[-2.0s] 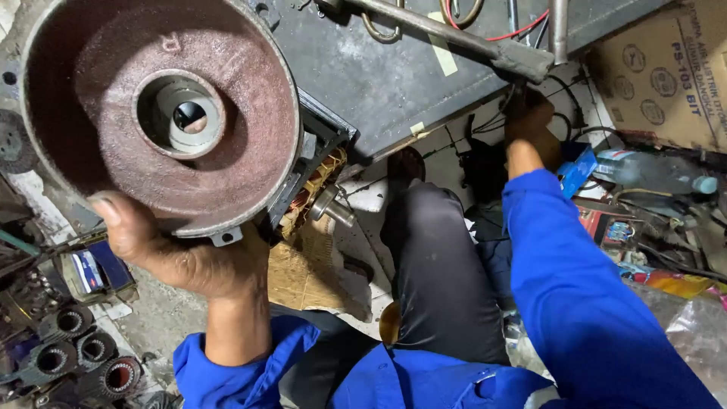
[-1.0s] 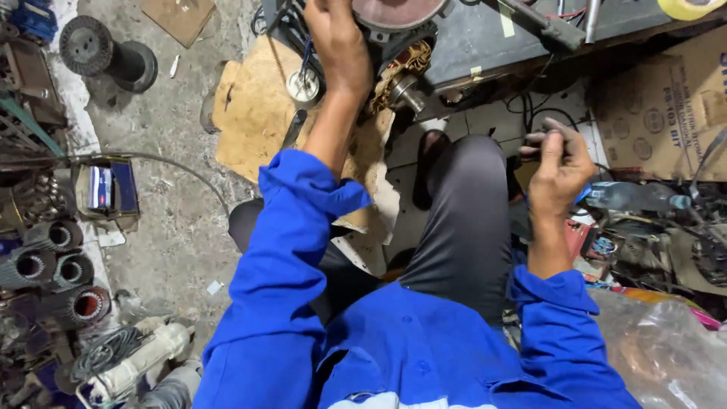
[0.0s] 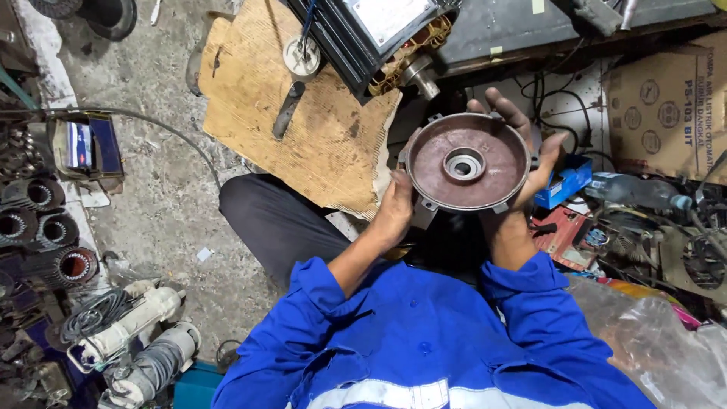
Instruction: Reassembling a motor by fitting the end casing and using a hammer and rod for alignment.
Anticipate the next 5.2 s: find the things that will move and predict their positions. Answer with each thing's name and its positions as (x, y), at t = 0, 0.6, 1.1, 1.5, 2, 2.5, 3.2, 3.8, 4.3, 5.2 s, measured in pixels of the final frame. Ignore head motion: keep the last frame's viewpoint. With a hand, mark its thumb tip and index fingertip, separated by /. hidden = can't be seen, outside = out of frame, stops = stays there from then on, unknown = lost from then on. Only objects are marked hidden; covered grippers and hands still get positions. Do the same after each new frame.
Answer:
round metal motor end casing: (467, 162) (448, 130) (442, 92) (435, 76) (432, 74) (425, 66) (409, 63) (409, 58) (410, 59) (418, 66)
long metal mallet with cylindrical head: (574, 7) (574, 7) (574, 7) (574, 7) (574, 7) (574, 7) (574, 7) outside outside (455, 136)
left hand: (403, 169)/(421, 152) (401, 146)/(419, 141) (392, 113)/(420, 109) (386, 102)/(415, 94) (385, 107)/(414, 98) (379, 101)/(409, 91) (379, 96)/(400, 111) (390, 84)/(413, 93) (395, 80)/(416, 90) (396, 75)/(403, 95)
right hand: (563, 139)/(506, 100) (521, 73)/(467, 84) (512, 34)/(462, 43) (510, 21)/(454, 31) (504, 15)/(452, 18) (491, 33)/(471, 6) (443, 57)/(460, 12) outside outside (445, 143)/(433, 140)

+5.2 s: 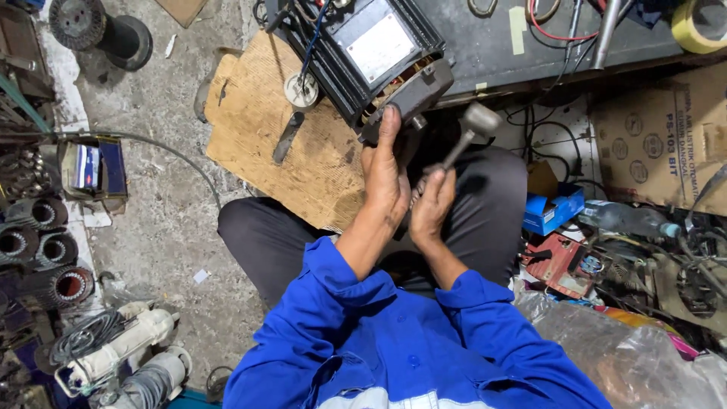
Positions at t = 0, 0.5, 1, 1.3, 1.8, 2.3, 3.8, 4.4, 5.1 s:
round metal motor end casing: (411, 99) (409, 100) (404, 99) (406, 103) (405, 98) (402, 94) (399, 91) stops
long metal mallet with cylindrical head: (446, 162) (437, 168) (481, 177) (509, 178) (488, 132) (531, 92) (534, 78) (537, 79) (541, 92)
left hand: (392, 106)/(398, 124) (392, 117)/(396, 130) (383, 120)/(388, 123) (382, 129)/(397, 139) (382, 124)/(392, 145) (378, 120)/(394, 138) (373, 120)/(378, 154) stops
right hand: (437, 168)/(426, 166) (441, 174)/(424, 176) (484, 176)/(475, 163) (498, 175)/(480, 160) (478, 130)/(463, 120) (516, 81)/(527, 88) (519, 56)/(537, 65) (525, 51)/(539, 60) (523, 81)/(532, 83)

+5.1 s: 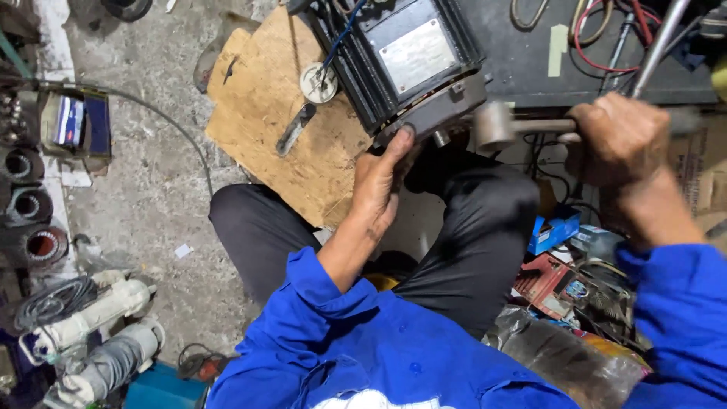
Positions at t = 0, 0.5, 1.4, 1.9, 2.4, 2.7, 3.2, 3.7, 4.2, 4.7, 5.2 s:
round metal motor end casing: (435, 110) (430, 115) (430, 115) (442, 107) (458, 109) (459, 108) (455, 114) (453, 120) (455, 120) (454, 121) (450, 125)
long metal mallet with cylindrical head: (579, 125) (551, 112) (499, 57) stops
steel cross-peen hammer: (668, 27) (668, 27) (661, 37) (663, 77) (491, 171) (465, 167) (479, 181) (485, 189) (432, 186) (459, 192) (467, 195)
left hand: (402, 136)/(400, 174) (393, 175)/(382, 163) (401, 159)/(354, 126) (443, 129)/(417, 67) (458, 130)/(460, 66) (459, 128)/(459, 65) (455, 127)/(456, 69) (452, 130)/(455, 78) (454, 127)/(460, 81) (452, 134)/(457, 87) (450, 135)/(452, 88)
right hand: (568, 116)/(577, 119) (551, 129)/(549, 116) (644, 50)/(682, 28) (637, 85)/(632, 96) (486, 175)/(463, 168) (465, 176)/(443, 173) (473, 181)/(454, 175) (468, 179)/(453, 169) (432, 184)/(415, 183) (453, 188)/(430, 186) (455, 184)/(438, 176)

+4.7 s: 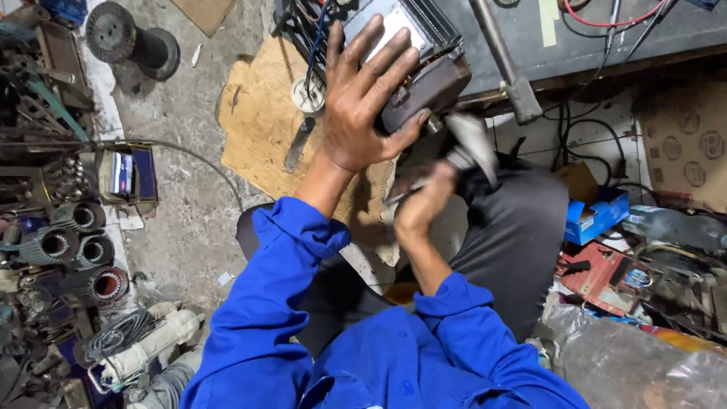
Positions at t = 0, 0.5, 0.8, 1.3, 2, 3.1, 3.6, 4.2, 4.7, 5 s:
steel cross-peen hammer: (446, 167) (458, 170) (450, 154) (444, 154) (453, 161) (456, 159) (445, 158) (449, 160) (420, 179) (487, 183)
left hand: (431, 109)/(421, 58) (428, 111)/(416, 60) (427, 108)/(416, 58) (425, 105)/(413, 55) (429, 103)/(416, 57) (425, 123)/(396, 73) (423, 119)/(395, 73) (427, 122)/(410, 72) (421, 116)/(409, 72) (420, 120)/(407, 76)
right hand: (449, 169)/(427, 172) (453, 165)/(436, 161) (461, 160)/(442, 156) (455, 160)/(436, 159) (451, 160)/(435, 152) (455, 160)/(437, 162) (450, 164)/(426, 167) (452, 166)/(432, 169) (430, 179)/(405, 181) (473, 182)/(449, 174)

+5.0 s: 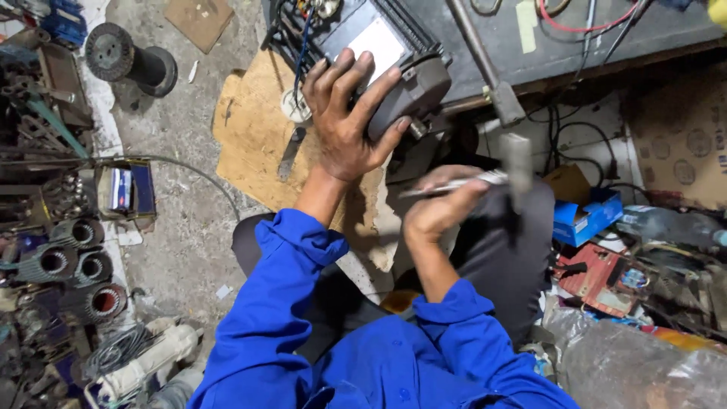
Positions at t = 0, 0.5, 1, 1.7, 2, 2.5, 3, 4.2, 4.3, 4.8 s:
round metal motor end casing: (411, 99) (411, 102) (408, 97) (408, 100) (408, 95) (408, 100) (403, 91) (404, 82) (404, 80) (416, 72)
steel cross-peen hammer: (479, 180) (459, 172) (449, 159) (444, 156) (445, 168) (453, 163) (552, 65) (536, 54) stops
small thin metal bolt: hidden hidden hidden hidden hidden hidden hidden outside outside (467, 52)
left hand: (413, 118)/(400, 76) (412, 116)/(396, 72) (408, 115)/(392, 71) (407, 116)/(389, 70) (408, 112)/(391, 67) (423, 122)/(371, 77) (414, 120)/(380, 65) (408, 106)/(373, 64) (408, 103)/(371, 61) (421, 94)/(382, 57)
right hand: (466, 178)/(444, 172) (470, 174)/(443, 168) (446, 170)/(433, 169) (446, 159)/(428, 163) (444, 173)/(427, 169) (454, 167)/(430, 162) (541, 72)/(550, 69) outside outside (469, 61)/(475, 52)

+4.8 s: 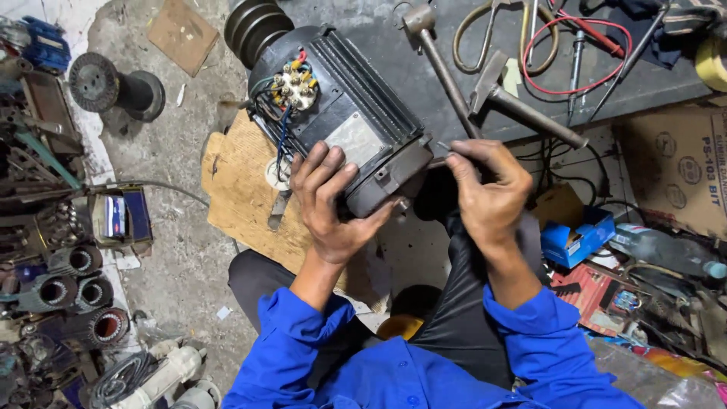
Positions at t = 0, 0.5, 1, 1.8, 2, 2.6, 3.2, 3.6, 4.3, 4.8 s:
round metal motor end casing: (392, 180) (392, 175) (397, 172) (405, 166) (407, 161) (411, 158) (406, 162) (403, 167) (397, 170) (399, 171)
left hand: (398, 198)/(355, 168) (403, 192)/(355, 166) (408, 188)/(368, 170) (400, 192)/(388, 171) (400, 190)/(393, 169) (405, 189)/(387, 163) (402, 190)/(386, 162) (406, 189)/(373, 156) (401, 192)/(369, 176) (402, 203)/(363, 191)
right hand: (447, 155)/(453, 149) (437, 148)/(441, 146) (440, 147)/(442, 144) (442, 144)/(444, 141) (443, 142)/(444, 138) (444, 143)/(444, 139) (456, 140)/(456, 140) (446, 144)/(446, 143) (451, 147)/(454, 143) (452, 148)/(457, 147)

